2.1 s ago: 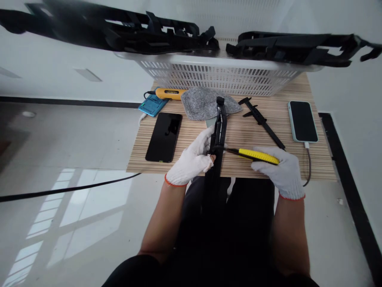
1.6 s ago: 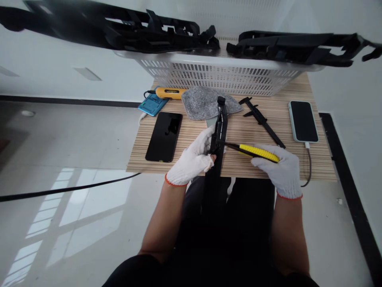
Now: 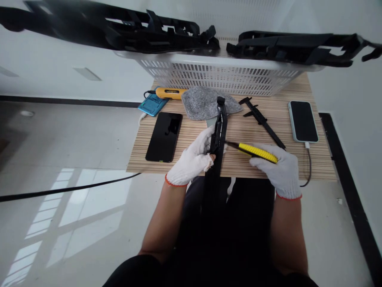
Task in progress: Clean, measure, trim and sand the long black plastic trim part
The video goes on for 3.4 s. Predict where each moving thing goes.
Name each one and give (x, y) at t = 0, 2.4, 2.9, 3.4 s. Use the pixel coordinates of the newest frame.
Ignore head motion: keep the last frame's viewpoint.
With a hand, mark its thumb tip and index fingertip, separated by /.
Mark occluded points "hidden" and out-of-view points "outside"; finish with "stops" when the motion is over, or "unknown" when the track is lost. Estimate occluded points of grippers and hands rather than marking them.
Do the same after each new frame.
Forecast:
long black plastic trim part: (216, 160) (212, 164) (210, 164) (198, 159)
yellow utility knife: (253, 150) (257, 143) (252, 143) (256, 137)
left hand: (221, 158)/(219, 127) (220, 152)/(215, 129) (219, 145)/(211, 126) (191, 124)/(196, 123)
right hand: (249, 158)/(254, 145) (250, 152)/(253, 140) (252, 149)/(255, 134) (253, 150)/(255, 135)

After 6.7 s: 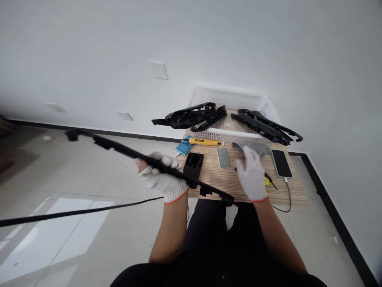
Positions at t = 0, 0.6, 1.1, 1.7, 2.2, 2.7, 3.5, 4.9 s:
long black plastic trim part: (158, 165) (207, 180) (227, 187) (225, 200) (218, 197) (218, 194) (216, 194) (221, 198)
whitish rectangular sanding block: (224, 158) (260, 142) (240, 149) (232, 160) (226, 161) (224, 162) (221, 163) (233, 168)
left hand: (133, 157)/(159, 157) (209, 152)/(209, 156) (231, 167)/(231, 163) (230, 178)/(227, 169) (224, 179)/(220, 170) (223, 176)/(219, 168) (221, 178)/(218, 169) (226, 182)/(223, 177)
right hand: (238, 158)/(242, 146) (258, 148)/(263, 142) (249, 149)/(255, 139) (240, 161)/(247, 152) (232, 162)/(238, 154) unknown

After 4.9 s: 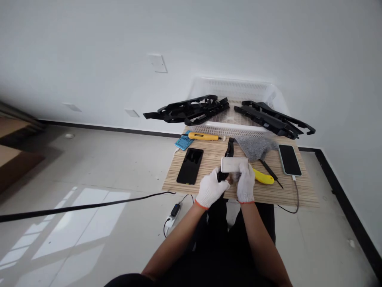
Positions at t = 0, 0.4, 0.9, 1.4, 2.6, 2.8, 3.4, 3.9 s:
whitish rectangular sanding block: (234, 164) (227, 165) (237, 151) (227, 151) (221, 150) stops
right hand: (239, 164)/(237, 167) (233, 165)/(232, 169) (242, 151)/(242, 156) (231, 150)/(232, 156) (224, 149)/(224, 149) (223, 149)/(224, 148) (224, 148)/(221, 151) (226, 146)/(231, 157)

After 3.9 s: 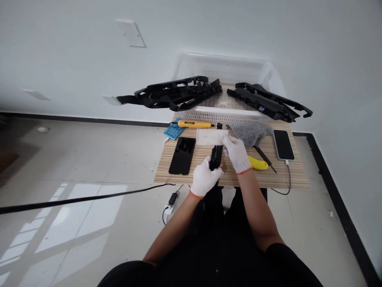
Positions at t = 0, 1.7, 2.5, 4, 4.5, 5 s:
whitish rectangular sanding block: (212, 137) hidden (229, 138) (216, 155) (214, 156) (249, 152)

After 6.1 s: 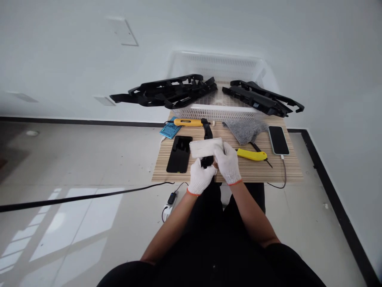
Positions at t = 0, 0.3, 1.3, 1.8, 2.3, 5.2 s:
long black plastic trim part: (210, 179) (210, 179) (209, 173) (211, 178) (211, 179) (214, 169)
whitish rectangular sanding block: (206, 147) (226, 140) (241, 148) (249, 152) (222, 149) (226, 143)
left hand: (215, 164)/(211, 160) (215, 163)/(210, 161) (215, 159)/(212, 157) (217, 161)/(215, 158) (219, 161)/(217, 159) (218, 159)/(213, 151)
right hand: (213, 146)/(219, 155) (235, 137)/(239, 149) unknown

